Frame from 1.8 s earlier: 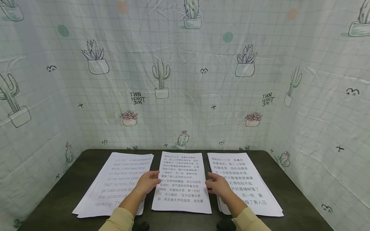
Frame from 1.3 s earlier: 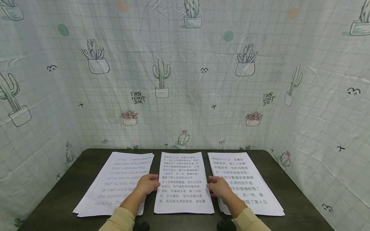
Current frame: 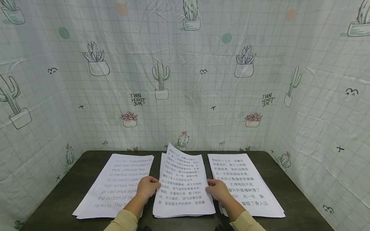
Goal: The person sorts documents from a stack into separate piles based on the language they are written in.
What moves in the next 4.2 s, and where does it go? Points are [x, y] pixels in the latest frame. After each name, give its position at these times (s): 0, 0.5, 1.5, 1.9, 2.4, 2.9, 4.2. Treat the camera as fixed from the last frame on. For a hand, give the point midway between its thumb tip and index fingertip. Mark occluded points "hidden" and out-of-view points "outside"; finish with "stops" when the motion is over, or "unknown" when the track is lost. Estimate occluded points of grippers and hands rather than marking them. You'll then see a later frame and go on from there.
white sheet with Chinese text: [183, 182] [185, 178] [194, 169] [206, 170] [215, 171] [225, 175] [239, 183]
left hand: [166, 183] [167, 179] [175, 173] [187, 173] [196, 174] [207, 176] [221, 183]
right hand: [213, 184] [213, 182] [225, 176] [237, 176] [247, 178] [256, 180] [271, 186]

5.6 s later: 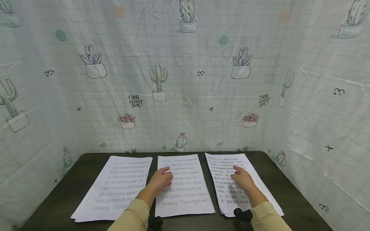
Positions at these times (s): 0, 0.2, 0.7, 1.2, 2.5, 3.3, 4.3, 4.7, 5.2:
white sheet with English text: [182, 183] [182, 183] [182, 183] [182, 183] [178, 180] [164, 175] [132, 179] [124, 182] [120, 185]
left hand: [177, 170] [170, 170] [161, 172] [161, 176] [162, 179] [147, 177] [114, 182] [106, 183] [102, 183]
right hand: [238, 170] [232, 169] [216, 170] [212, 176] [209, 186] [196, 177] [164, 183] [156, 187] [151, 189]

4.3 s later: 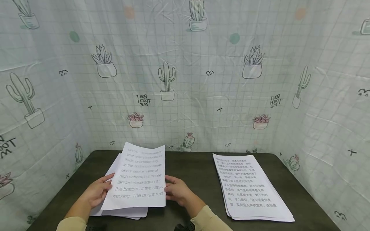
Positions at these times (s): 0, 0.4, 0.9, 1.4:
white sheet with English text: [139, 177] [132, 180] [128, 183] hidden
left hand: [122, 179] [114, 180] [110, 180] unknown
right hand: [171, 182] [163, 186] [158, 188] unknown

